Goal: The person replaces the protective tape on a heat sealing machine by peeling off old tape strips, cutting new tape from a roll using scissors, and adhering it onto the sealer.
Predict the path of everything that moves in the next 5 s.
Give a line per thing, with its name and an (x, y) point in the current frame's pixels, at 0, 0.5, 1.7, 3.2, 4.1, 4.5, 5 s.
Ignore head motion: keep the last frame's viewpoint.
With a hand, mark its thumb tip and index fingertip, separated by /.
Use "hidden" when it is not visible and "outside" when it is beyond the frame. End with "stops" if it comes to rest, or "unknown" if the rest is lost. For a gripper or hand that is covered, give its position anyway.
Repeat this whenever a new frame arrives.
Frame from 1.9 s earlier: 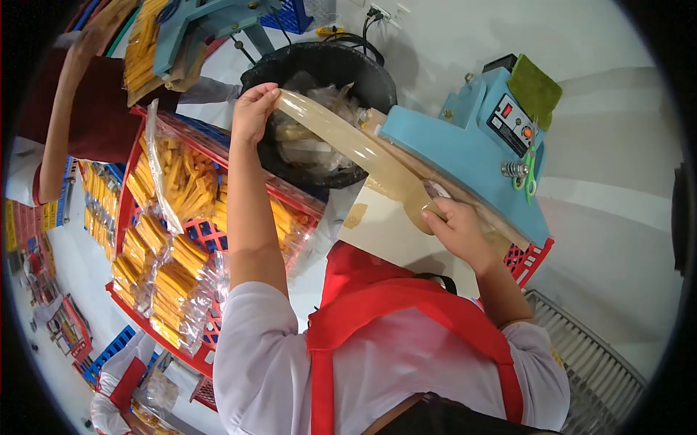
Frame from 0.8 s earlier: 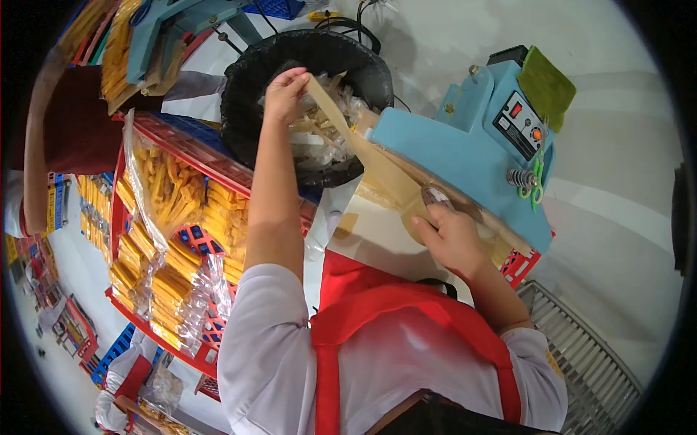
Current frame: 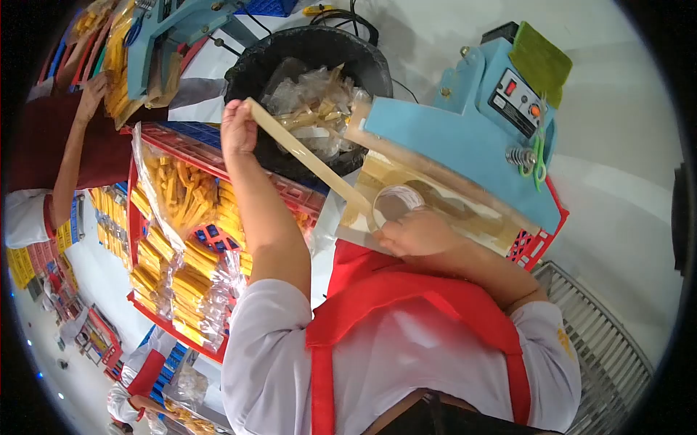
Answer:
roll of tan tape: (399, 208) (517, 209) (517, 161) stops
green-handled scissors: (539, 147) (539, 147) (551, 174) (403, 231) (404, 238) stops
short piece of tan tape: hidden hidden hidden (302, 253) (523, 287) (531, 271) (527, 232)
left hand: (246, 105)/(239, 102) (254, 227)/(237, 197) (311, 256)/(314, 257) (287, 253)/(290, 254) (528, 259)/(536, 257) (517, 235)/(524, 232) (520, 232)/(527, 229)
right hand: (387, 244)/(402, 238) (516, 259)/(522, 253) (547, 186)/(550, 167) (423, 273)/(422, 242) (522, 291)/(517, 285) (532, 277)/(532, 269) (530, 238)/(527, 232)

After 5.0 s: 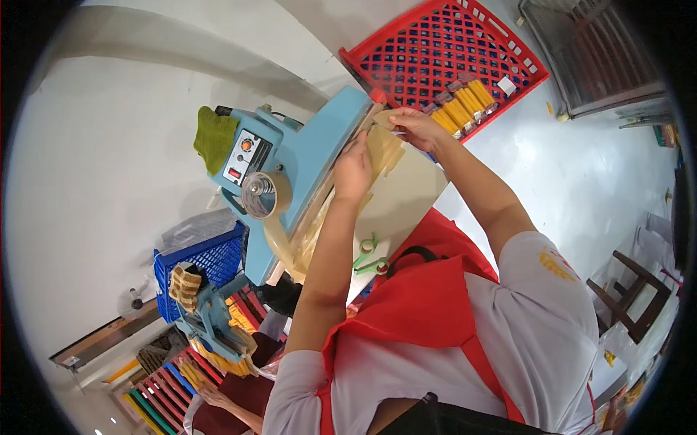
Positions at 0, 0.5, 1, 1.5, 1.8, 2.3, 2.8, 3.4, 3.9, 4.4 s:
short piece of tan tape: (384, 119) (378, 114) (379, 113) (372, 116) (375, 113) (368, 124) hidden hidden hidden hidden
left hand: (363, 149)/(365, 133) (363, 148)/(364, 134) (362, 148)/(365, 134) (361, 147)/(363, 132) (363, 149)/(363, 134) (363, 152)/(363, 136) (288, 297)/(286, 294) (288, 288)/(294, 288) (295, 301)/(288, 301) (303, 305)/(300, 301)
right hand: (390, 116)/(388, 116) (383, 112)/(383, 111) (379, 114)/(383, 113) (374, 120)/(375, 121) (379, 109)/(383, 113) (373, 122)/(374, 122) (351, 257)/(349, 252) (357, 274)/(349, 274) (359, 274)/(346, 276) (378, 267)/(362, 264)

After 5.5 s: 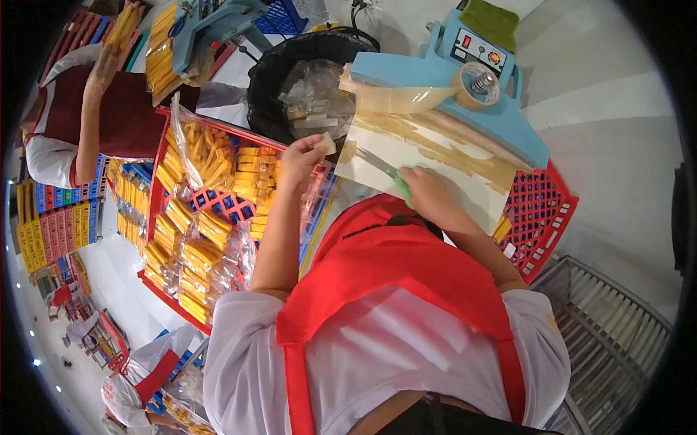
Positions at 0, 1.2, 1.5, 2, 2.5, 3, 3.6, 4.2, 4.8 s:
green-handled scissors: (393, 174) (409, 182) stops
short piece of tan tape: (326, 144) (395, 100) (407, 100) (354, 88) (347, 93) (343, 95) (348, 88) stops
left hand: (324, 148)/(323, 138) (382, 103)/(385, 95) (390, 117)/(386, 109) (355, 87)/(359, 90) (347, 89)/(348, 94) (342, 102)/(345, 103) (351, 90)/(353, 92) (351, 88)/(347, 96) (344, 89)/(343, 93)
right hand: (405, 195)/(403, 177) (397, 95)/(394, 95) (408, 92)/(404, 90) (352, 87)/(353, 89) (350, 94)/(353, 91) (351, 96)/(352, 91) (362, 97)/(361, 91) (357, 100)/(349, 90) (355, 103)/(342, 85)

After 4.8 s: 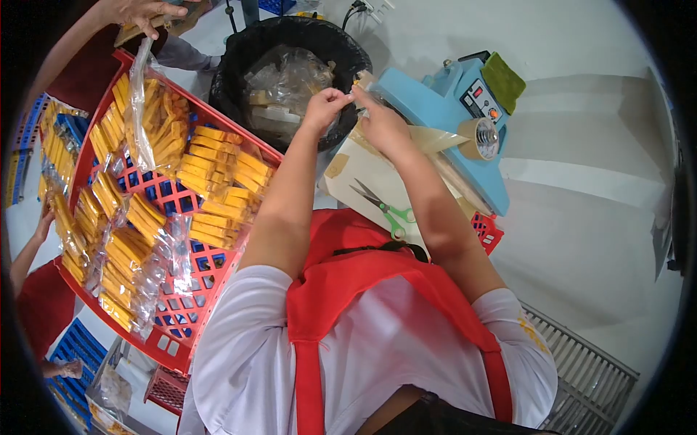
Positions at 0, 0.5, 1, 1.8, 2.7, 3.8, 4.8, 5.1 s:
green-handled scissors: (386, 209) (386, 209) (386, 209) (386, 209) (386, 209) (384, 212) (400, 193) (390, 179)
left hand: (352, 96)/(347, 100) (358, 105)/(352, 110) (363, 95)/(353, 103) (339, 107)/(329, 106) (435, 150)/(444, 140) (405, 142)/(413, 130) (369, 149)/(370, 152) (370, 150)/(371, 155)
right hand: (366, 117)/(357, 93) (373, 113)/(361, 90) (379, 120)/(365, 102) (364, 155)/(352, 144) (499, 180)/(500, 171) (417, 234)/(415, 223) (410, 226)/(411, 203) (399, 210)/(397, 194)

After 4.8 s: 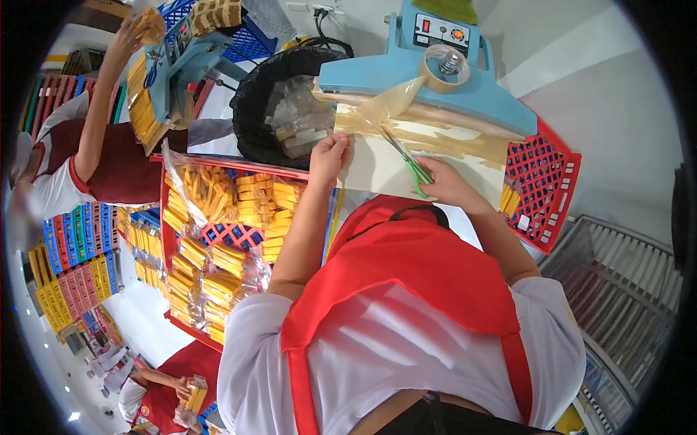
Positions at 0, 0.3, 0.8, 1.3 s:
green-handled scissors: (407, 159) (394, 150) (398, 155) (406, 164)
left hand: (346, 138)/(350, 139) (348, 138)/(353, 140) (349, 116)/(373, 132) (351, 120)/(363, 120)
right hand: (418, 187)/(411, 165) (401, 176)/(397, 162) (405, 176)/(398, 164) (414, 186)/(406, 174)

